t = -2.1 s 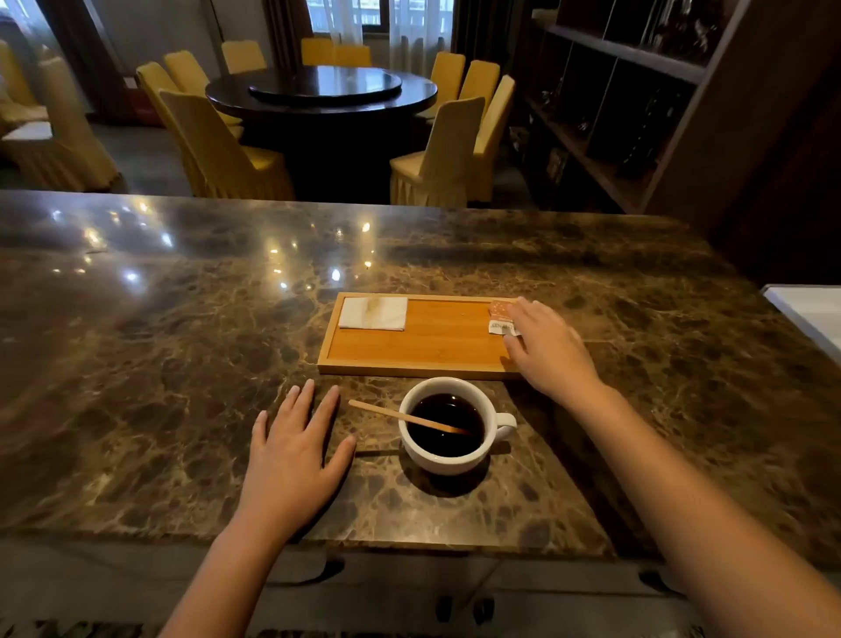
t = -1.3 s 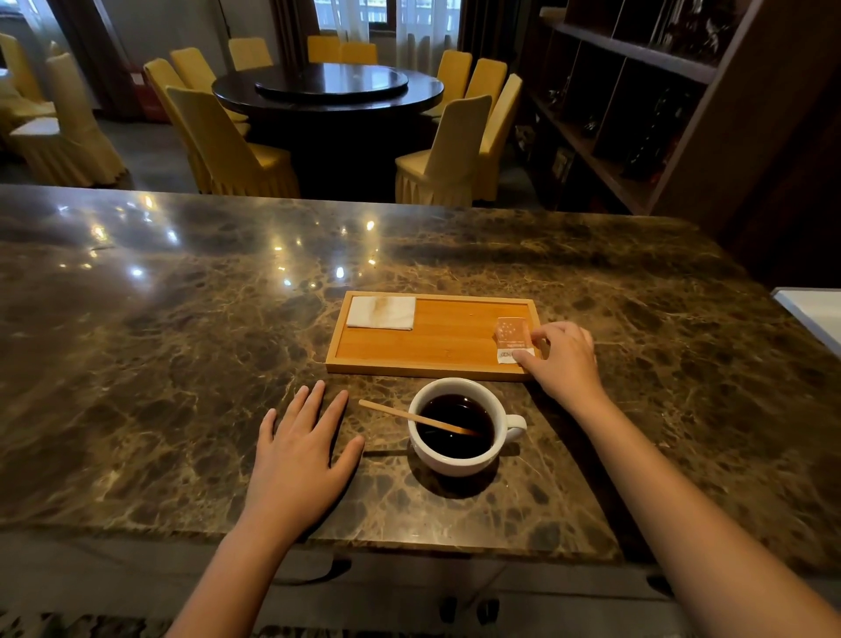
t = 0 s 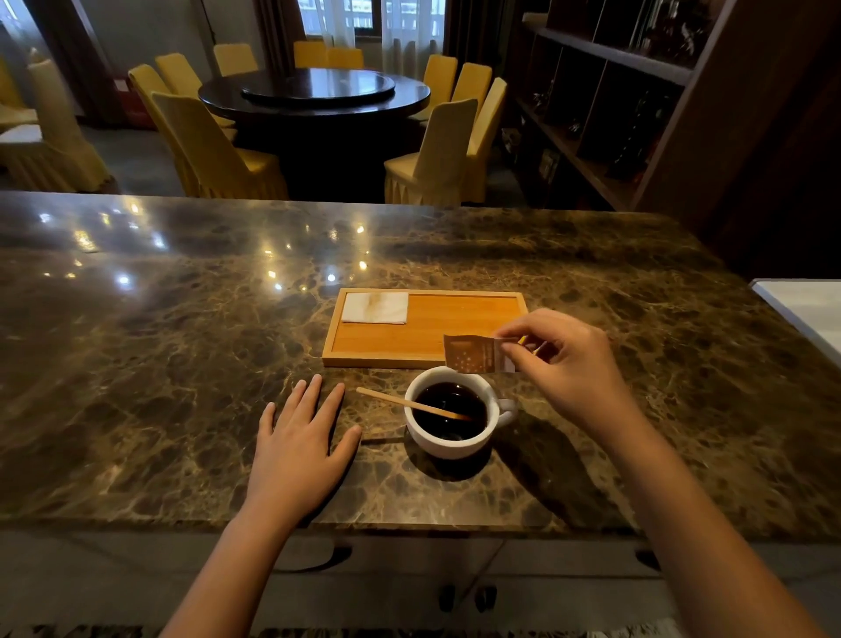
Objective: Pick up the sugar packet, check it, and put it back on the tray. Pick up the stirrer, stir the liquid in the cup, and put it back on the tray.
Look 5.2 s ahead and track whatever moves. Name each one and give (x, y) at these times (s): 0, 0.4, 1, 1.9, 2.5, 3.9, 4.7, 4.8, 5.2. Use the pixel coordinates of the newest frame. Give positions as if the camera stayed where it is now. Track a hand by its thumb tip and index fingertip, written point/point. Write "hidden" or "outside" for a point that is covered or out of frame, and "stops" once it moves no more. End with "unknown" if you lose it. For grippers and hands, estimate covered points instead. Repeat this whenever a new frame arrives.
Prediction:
brown and white sugar packet: (476, 354) (474, 367) (510, 333) (511, 313) stops
wooden stirrer: (413, 404) (413, 404) (413, 404) (413, 404) (413, 404) (486, 400) (475, 398) (475, 395) (494, 405)
right hand: (502, 347)/(491, 336) (497, 352)/(487, 344) (521, 351)/(523, 344) (526, 323)/(529, 318) (502, 323)/(495, 308) (502, 387)/(488, 382) (489, 392)/(475, 392) (490, 389)/(476, 390) (503, 394)/(489, 400)

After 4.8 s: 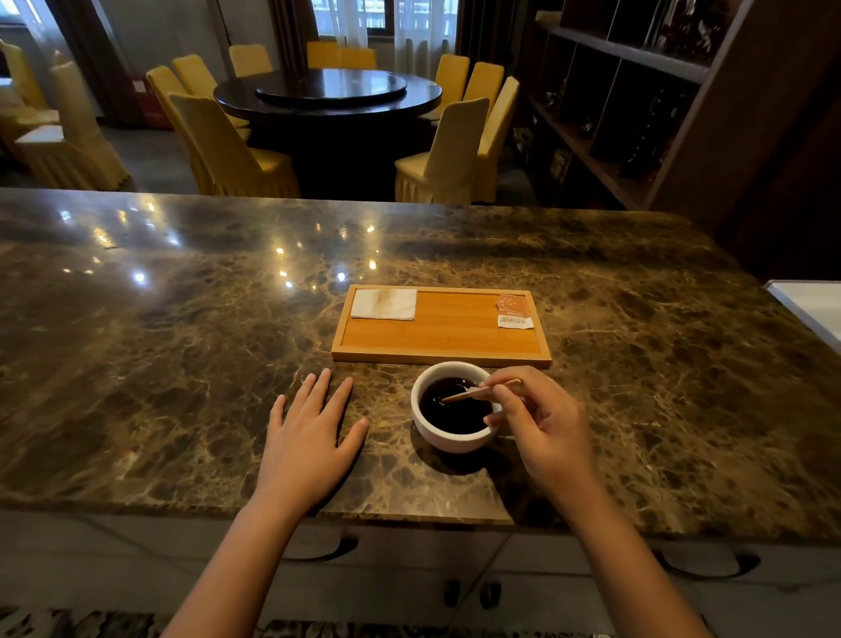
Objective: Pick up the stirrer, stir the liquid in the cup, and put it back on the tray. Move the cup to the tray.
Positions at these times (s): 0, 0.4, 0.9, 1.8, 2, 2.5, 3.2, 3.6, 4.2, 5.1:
wooden stirrer: (481, 391) (499, 401) (497, 387) (502, 404) (488, 404) (550, 352) (414, 272) (379, 309) (378, 325) (380, 324)
right hand: (495, 384)/(482, 384) (508, 388)/(495, 394) (510, 388)/(495, 387) (512, 397)/(497, 401) (513, 381)/(497, 383) (587, 317)/(568, 324) (423, 263)/(414, 253) (391, 318)/(374, 308) (390, 341)/(386, 329) (502, 403)/(499, 424)

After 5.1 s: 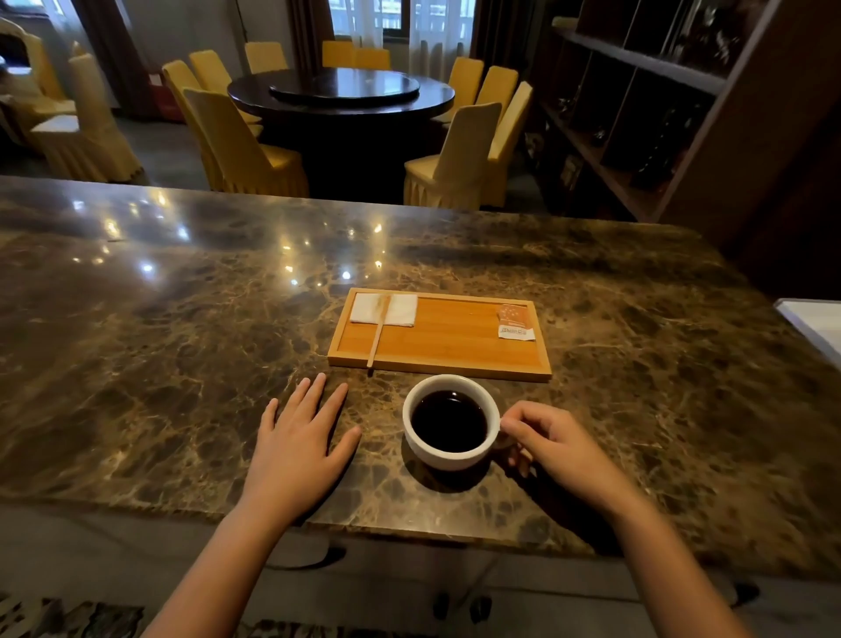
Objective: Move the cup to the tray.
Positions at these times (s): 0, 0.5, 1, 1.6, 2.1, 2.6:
white coffee cup: (451, 421) (451, 409) (464, 316) (461, 320) (457, 310) (457, 307)
right hand: (499, 418)/(495, 439) (506, 401)/(494, 425) (513, 315)/(497, 333) (506, 314)/(492, 333) (499, 296)/(488, 314) (501, 292)/(496, 301)

